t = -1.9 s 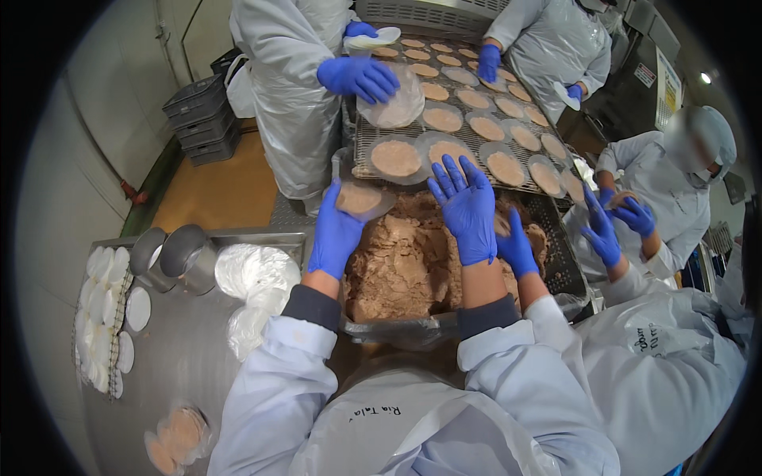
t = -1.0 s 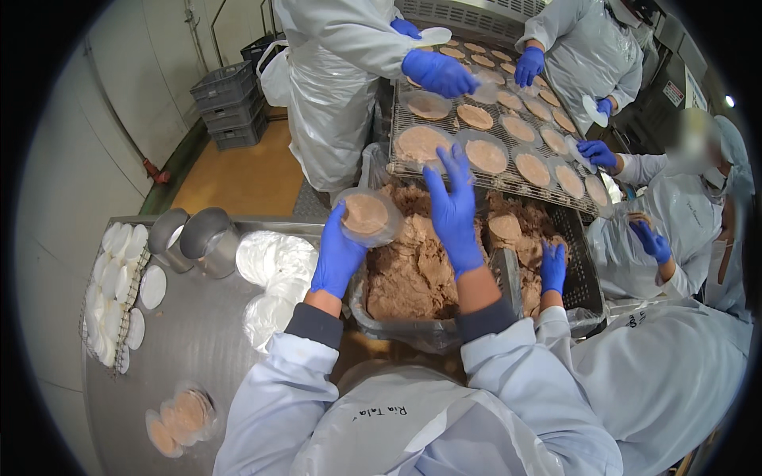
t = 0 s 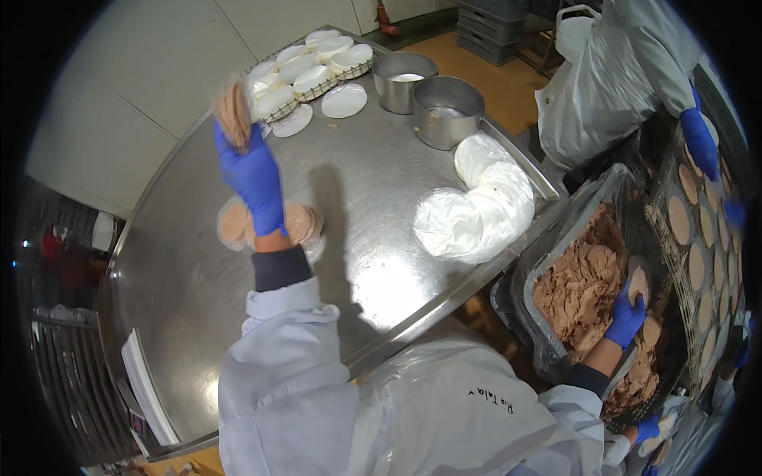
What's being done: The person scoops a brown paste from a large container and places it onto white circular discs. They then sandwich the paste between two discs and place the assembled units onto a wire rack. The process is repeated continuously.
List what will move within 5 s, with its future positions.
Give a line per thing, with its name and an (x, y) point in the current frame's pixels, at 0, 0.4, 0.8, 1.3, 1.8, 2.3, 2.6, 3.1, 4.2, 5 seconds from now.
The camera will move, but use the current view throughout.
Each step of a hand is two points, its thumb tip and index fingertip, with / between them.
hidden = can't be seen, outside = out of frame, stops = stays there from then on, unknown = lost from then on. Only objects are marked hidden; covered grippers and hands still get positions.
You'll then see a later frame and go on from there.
patty stack with round plastic sheets: (235, 115) (276, 181) stops
patty stack with round plastic sheets: (638, 286) (658, 286) (671, 290) (598, 243) (676, 290) (675, 272) (517, 207) (331, 188) stops
patty with round plastic sheet: (679, 220) (679, 220) (660, 243) hidden hidden hidden hidden hidden hidden hidden
patty with round plastic sheet: hidden (690, 212) (690, 212) (690, 212) (690, 212) (638, 252) hidden hidden hidden hidden
patty stack with round plastic sheets: hidden hidden hidden hidden (690, 219) (690, 219) (690, 219) (690, 219) (665, 240) (624, 259)
left hand: (268, 127)/(249, 118) (494, 158)/(479, 135) (653, 238)/(651, 234) (465, 230)/(472, 218) (607, 207)/(611, 210) (632, 210)/(647, 230) (495, 192)/(503, 187) (435, 183)/(441, 174) (645, 225)/(647, 223) (619, 225)/(623, 238)
right hand: (640, 292)/(636, 280) (677, 295)/(669, 271) (671, 301)/(671, 288) (618, 255)/(607, 236) (684, 304)/(678, 287) (673, 289)/(676, 274) (646, 247)/(637, 234) (681, 293)/(671, 271) (680, 302)/(670, 290) (676, 311)/(661, 298)

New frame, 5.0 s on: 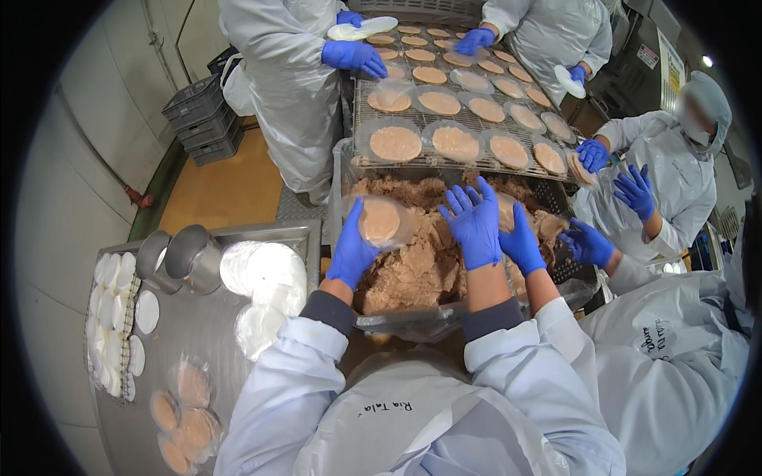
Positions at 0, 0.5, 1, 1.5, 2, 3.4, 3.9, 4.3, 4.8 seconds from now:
patty stack with round plastic sheets: (379, 220) (351, 219) outside outside outside outside outside hidden hidden
patty stack with round plastic sheets: (455, 144) (476, 168) (409, 190) (447, 165) (481, 152) (232, 446) hidden hidden hidden
patty with round plastic sheet: (389, 100) (389, 100) (389, 100) (389, 100) (384, 204) hidden hidden hidden hidden
patty stack with round plastic sheets: hidden hidden hidden hidden hidden hidden (356, 184) (346, 211) (356, 214)
patty stack with round plastic sheets: hidden hidden hidden hidden hidden hidden (438, 168) (442, 182) (432, 210)
left hand: (363, 196)/(383, 195) (363, 218)/(365, 208) (200, 400)/(191, 398) (343, 204)/(349, 196) (352, 187)/(390, 178) (206, 441)/(202, 434) (363, 184)/(376, 179) (346, 205)/(359, 198) (345, 205)/(357, 202)
right hand: (480, 177)/(465, 184) (471, 177)/(461, 167) (417, 193)/(407, 189) (478, 168)/(455, 159) (492, 163)/(476, 151) (400, 177)/(396, 179) (452, 180)/(440, 177) (453, 196)/(447, 191) (460, 200)/(439, 194)

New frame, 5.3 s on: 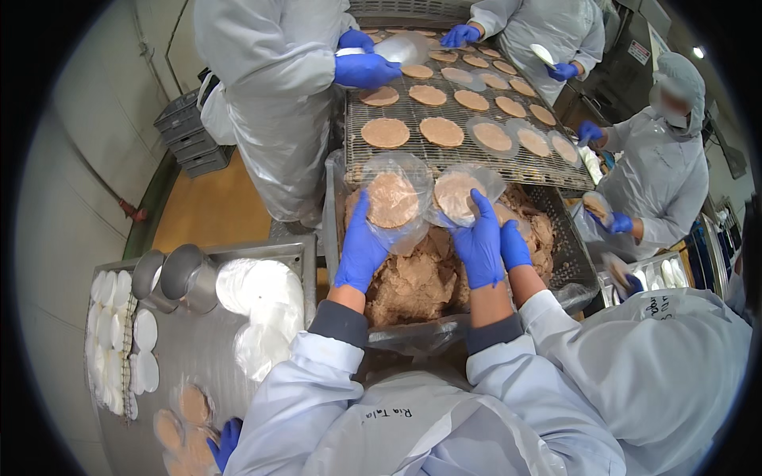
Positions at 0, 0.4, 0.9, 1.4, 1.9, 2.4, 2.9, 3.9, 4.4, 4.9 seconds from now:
patty stack with round plastic sheets: (391, 199) (395, 216) (388, 178) (209, 407) (213, 440) (213, 440) hidden hidden hidden hidden
patty stack with round plastic sheets: (442, 131) (442, 131) (451, 171) (413, 222) (389, 225) (423, 217) (373, 242) (312, 249) (209, 470) (209, 470)
patty with round plastic sheet: hidden hidden (384, 133) (384, 133) (384, 133) (383, 181) hidden hidden hidden hidden
patty stack with round plastic sheets: hidden hidden hidden hidden hidden hidden hidden (357, 159) (378, 174) (370, 232)
patty with round plastic sheet: hidden hidden hidden hidden hidden hidden hidden hidden (443, 171) (471, 160)
left hand: (363, 193)/(389, 186) (383, 210)/(393, 204) (368, 176)/(384, 172) (219, 395)/(219, 387) (297, 241)/(293, 231) (375, 191)/(373, 182) (257, 355)/(251, 347) (303, 252)/(313, 234) (254, 317)/(253, 305) (352, 219)/(372, 212)
right hand: (479, 189)/(464, 181) (426, 198)/(432, 185) (473, 170)/(455, 165) (445, 203)/(436, 198) (449, 190)/(420, 181) (441, 203)/(427, 191) (407, 226)/(398, 220) (356, 214)/(347, 203) (436, 167)/(409, 163) (473, 167)/(472, 162)

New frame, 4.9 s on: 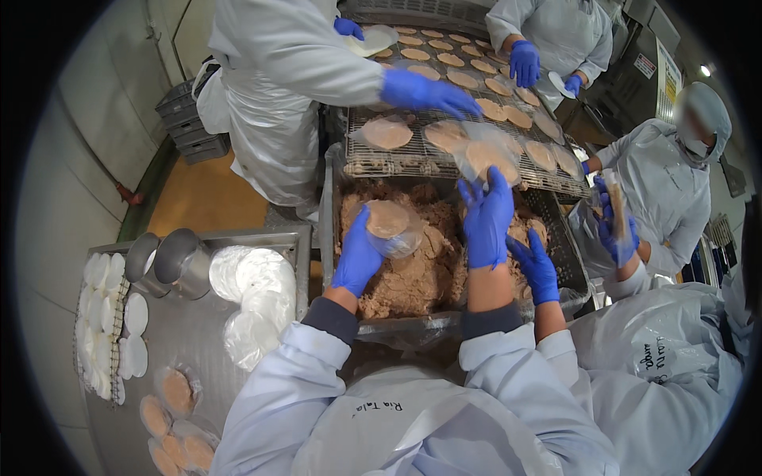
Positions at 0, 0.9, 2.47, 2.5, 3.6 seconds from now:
patty stack with round plastic sheets: (387, 220) (376, 205) (230, 379) (229, 393) hidden
patty with round plastic sheet: hidden hidden (390, 141) (390, 141) (335, 211)
clear round plastic sheet: hidden (492, 174) (453, 205) (446, 200) (451, 207)
left hand: (369, 206)/(389, 202) (368, 208)/(371, 197) (223, 336)/(226, 321) (212, 332)/(215, 318) (335, 218)/(335, 211)
right hand: (491, 169)/(490, 164) (455, 193)/(456, 185) (454, 217)/(455, 208) (451, 210)/(452, 201) (445, 213)/(444, 226)

